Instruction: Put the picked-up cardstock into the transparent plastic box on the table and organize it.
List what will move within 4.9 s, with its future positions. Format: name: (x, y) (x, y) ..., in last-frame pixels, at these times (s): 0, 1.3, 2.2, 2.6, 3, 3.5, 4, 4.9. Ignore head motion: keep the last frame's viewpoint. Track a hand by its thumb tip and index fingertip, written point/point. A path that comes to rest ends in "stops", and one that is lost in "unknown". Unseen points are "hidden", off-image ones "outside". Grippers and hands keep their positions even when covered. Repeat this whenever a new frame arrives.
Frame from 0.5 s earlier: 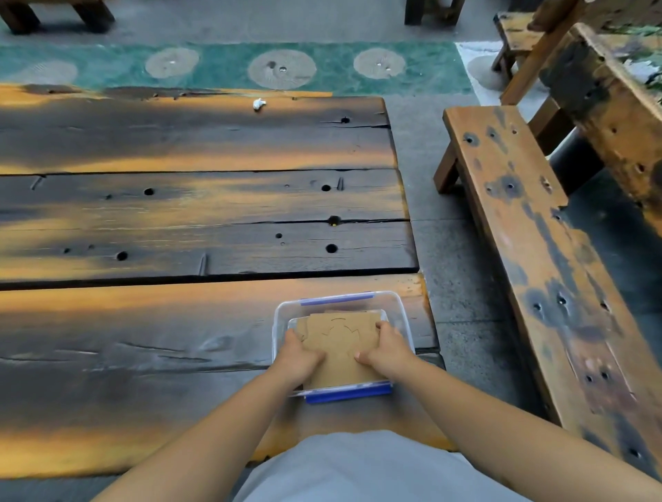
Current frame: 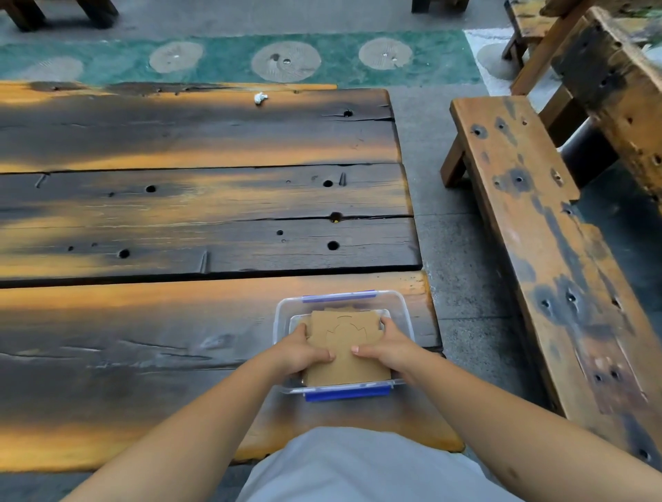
stack of brown cardstock: (344, 348) (341, 347) (342, 353) (343, 354) (346, 355) (347, 362) (348, 368) (348, 360)
clear plastic box with blue clips: (343, 344) (343, 344) (343, 344) (344, 347) (346, 348) (346, 355) (343, 359) (345, 353)
left hand: (335, 354)/(312, 328) (332, 319)/(325, 322) (336, 338)/(323, 324) (338, 343)/(322, 322) (343, 344)/(329, 321) (343, 342)/(328, 329) (332, 354)/(311, 341) (314, 396)/(306, 334)
right hand: (348, 349)/(369, 322) (375, 321)/(363, 325) (376, 306)/(363, 327) (363, 311)/(376, 314) (359, 311)/(374, 317) (360, 313)/(365, 331) (368, 336)/(358, 350) (393, 392)/(389, 337)

